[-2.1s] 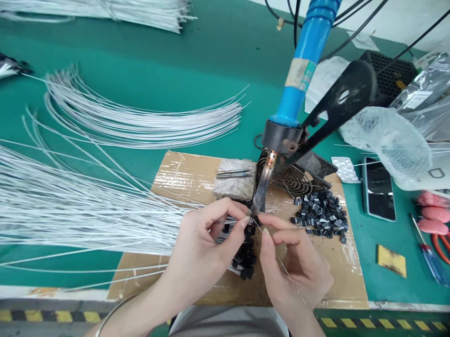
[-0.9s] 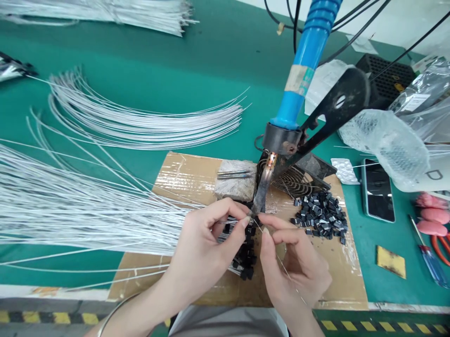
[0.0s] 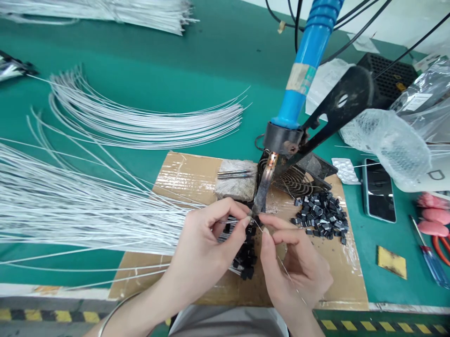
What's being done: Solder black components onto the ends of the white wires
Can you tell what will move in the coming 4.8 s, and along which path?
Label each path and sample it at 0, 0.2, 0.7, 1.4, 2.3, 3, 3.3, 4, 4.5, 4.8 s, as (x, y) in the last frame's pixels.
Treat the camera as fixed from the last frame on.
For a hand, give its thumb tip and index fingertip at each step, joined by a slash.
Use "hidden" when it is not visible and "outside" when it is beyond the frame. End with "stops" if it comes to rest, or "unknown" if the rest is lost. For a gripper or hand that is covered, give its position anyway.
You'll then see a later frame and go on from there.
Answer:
thin silver solder wire: (283, 266) (283, 266) (282, 266) (282, 267) (334, 265) (330, 265) (334, 269) (329, 265) (332, 280) (284, 288)
pair of white wires: (133, 184) (133, 184) (133, 184) (133, 185) (112, 226) hidden hidden hidden hidden hidden
small black component: (253, 220) (253, 220) (253, 221) (253, 220) (243, 239) hidden hidden hidden hidden hidden
pair of white wires: hidden hidden hidden hidden hidden hidden (125, 146) (113, 138) (23, 174) (90, 182)
left hand: (246, 218)/(250, 229) (246, 219)/(250, 229) (245, 220)/(251, 230) (247, 219)/(251, 230) (226, 246)/(234, 258) (186, 159)/(186, 166) (208, 141)/(207, 131) (192, 125)/(189, 129) (171, 197)/(163, 214) (209, 247)/(198, 272)
right hand: (265, 234)/(264, 245) (265, 234)/(265, 244) (264, 234)/(264, 244) (262, 233)/(264, 243) (312, 232)/(315, 244) (311, 238)/(316, 250) (312, 237)/(316, 249) (308, 239)/(310, 247) (329, 248)/(312, 252) (250, 270)/(250, 282)

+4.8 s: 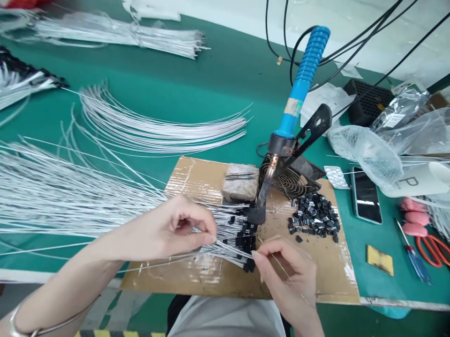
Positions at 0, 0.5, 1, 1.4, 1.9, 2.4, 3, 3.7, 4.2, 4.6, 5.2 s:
thin silver solder wire: (283, 269) (288, 266) (283, 268) (291, 251) (284, 250) (285, 248) (285, 246) (286, 247) stops
pair of white wires: (134, 174) (138, 178) (144, 173) (149, 183) (157, 181) (158, 183) (159, 185) stops
left hand: (219, 234)/(210, 254) (227, 229)/(219, 245) (247, 238)/(248, 255) (247, 228)/(239, 241) (247, 224)/(243, 240) (246, 228)/(242, 243) (248, 231)/(246, 246) (248, 233)/(246, 250) (248, 231)/(245, 246) (249, 231)/(247, 244) (247, 227)/(243, 237)
right hand: (254, 254)/(254, 265) (255, 245)/(261, 260) (258, 239)/(258, 256) (293, 225)/(260, 229) (256, 229)/(250, 228) (257, 229)/(250, 233) (259, 231)/(251, 236) (260, 231)/(252, 242) (260, 230)/(253, 235) (260, 230)/(255, 236) (260, 231)/(254, 230)

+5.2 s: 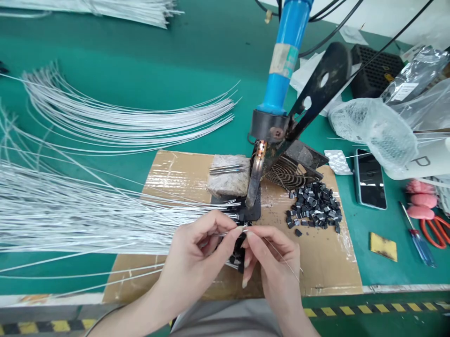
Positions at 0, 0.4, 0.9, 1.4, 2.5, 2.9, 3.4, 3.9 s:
thin silver solder wire: (281, 256) (281, 256) (284, 252) (283, 252) (318, 263) (297, 259) (290, 256) (289, 258)
pair of white wires: (116, 194) (117, 195) (117, 197) (117, 197) (120, 196) (119, 195) (124, 194) (126, 194)
small black component: hidden hidden hidden hidden (287, 233) (258, 234) (250, 233) (249, 235)
left hand: (238, 229)/(234, 240) (236, 232)/(236, 245) (236, 235)/(239, 248) (235, 233)/(238, 248) (234, 229)/(236, 237) (234, 228)/(237, 236) (239, 232)/(241, 243) (241, 233)/(243, 245)
right hand: (251, 235)/(245, 233) (250, 236)/(245, 238) (252, 235)/(248, 243) (254, 234)/(248, 238) (285, 234)/(286, 236) (260, 231)/(258, 230) (254, 228)/(255, 229) (253, 230)/(253, 233)

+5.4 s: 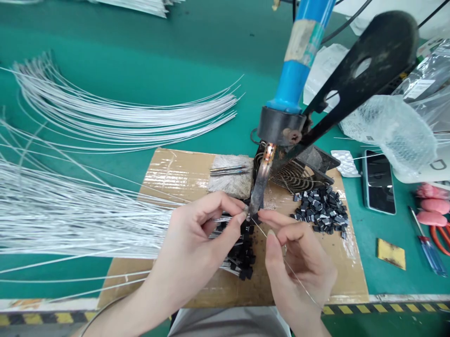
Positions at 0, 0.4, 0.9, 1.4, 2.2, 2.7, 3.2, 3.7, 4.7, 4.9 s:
pair of white wires: (116, 189) (115, 189) (114, 189) (113, 189) (110, 190) (106, 191) stops

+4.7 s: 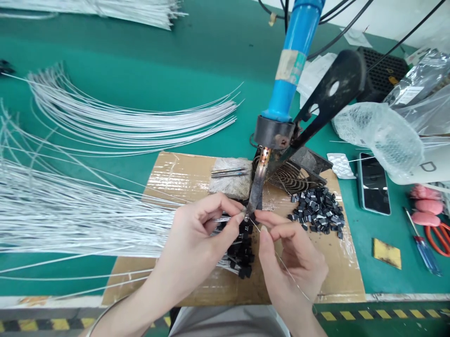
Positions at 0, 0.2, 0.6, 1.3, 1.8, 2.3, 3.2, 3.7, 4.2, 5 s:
thin silver solder wire: (281, 261) (282, 262) (282, 262) (279, 265) (276, 270) (276, 270) (276, 269) (275, 270) (305, 258) (342, 256)
pair of white wires: (118, 189) (117, 189) (117, 189) (116, 190) (113, 190) (115, 190) (117, 190) (117, 190) (106, 205) hidden
small black component: (247, 217) (248, 218) (248, 218) (248, 218) (248, 219) (248, 219) (248, 220) (248, 220) (230, 220) hidden
left hand: (242, 215)/(244, 223) (242, 216)/(244, 226) (242, 216)/(243, 226) (242, 216)/(242, 227) (242, 217)/(244, 227) (242, 217)/(245, 227) (241, 218)/(244, 227) (239, 219)/(243, 229) (215, 234)/(228, 237) (205, 136)/(200, 134)
right hand: (262, 232)/(263, 245) (263, 231)/(263, 245) (261, 230)/(262, 243) (260, 231)/(261, 243) (259, 231)/(258, 242) (260, 229)/(258, 242) (260, 229)/(257, 241) (258, 230)/(256, 242) (287, 227)/(286, 238) (322, 220)/(324, 229)

